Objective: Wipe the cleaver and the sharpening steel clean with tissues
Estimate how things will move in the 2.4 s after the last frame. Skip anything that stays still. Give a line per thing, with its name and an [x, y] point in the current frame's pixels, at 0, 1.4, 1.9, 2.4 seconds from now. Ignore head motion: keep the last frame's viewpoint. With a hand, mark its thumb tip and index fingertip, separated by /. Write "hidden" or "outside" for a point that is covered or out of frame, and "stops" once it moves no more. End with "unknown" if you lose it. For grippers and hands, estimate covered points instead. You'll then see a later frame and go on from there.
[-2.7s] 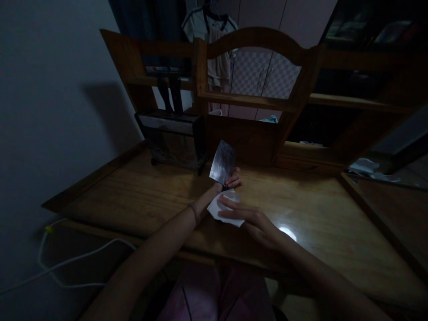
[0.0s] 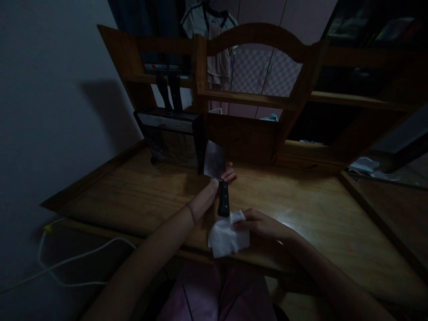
white tissue: [228, 235] [237, 220] [241, 208] [235, 221]
right hand: [237, 226]/[236, 231] [240, 213]/[235, 210] [244, 204]/[238, 198] [238, 213]/[234, 210]

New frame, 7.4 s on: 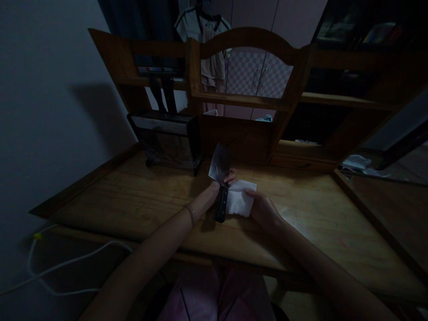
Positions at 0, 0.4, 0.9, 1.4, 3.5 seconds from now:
steel cleaver with black handle: [221, 175] [220, 175] [224, 178] [228, 176] [230, 173]
white tissue: [241, 198] [242, 197] [250, 186] [243, 185] [225, 197]
right hand: [245, 191]/[239, 186] [247, 189]/[241, 186] [261, 185]/[256, 181] [251, 198]/[242, 184] [241, 213]/[220, 201]

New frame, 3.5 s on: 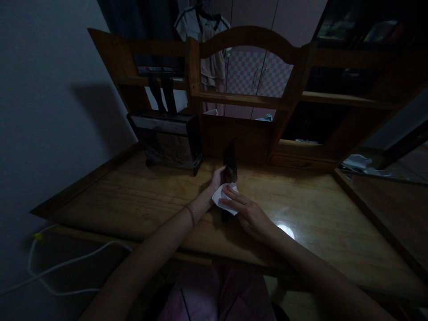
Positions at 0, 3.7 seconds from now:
white tissue: [225, 197] [226, 216]
right hand: [241, 213]/[220, 201] [235, 233]/[218, 232]

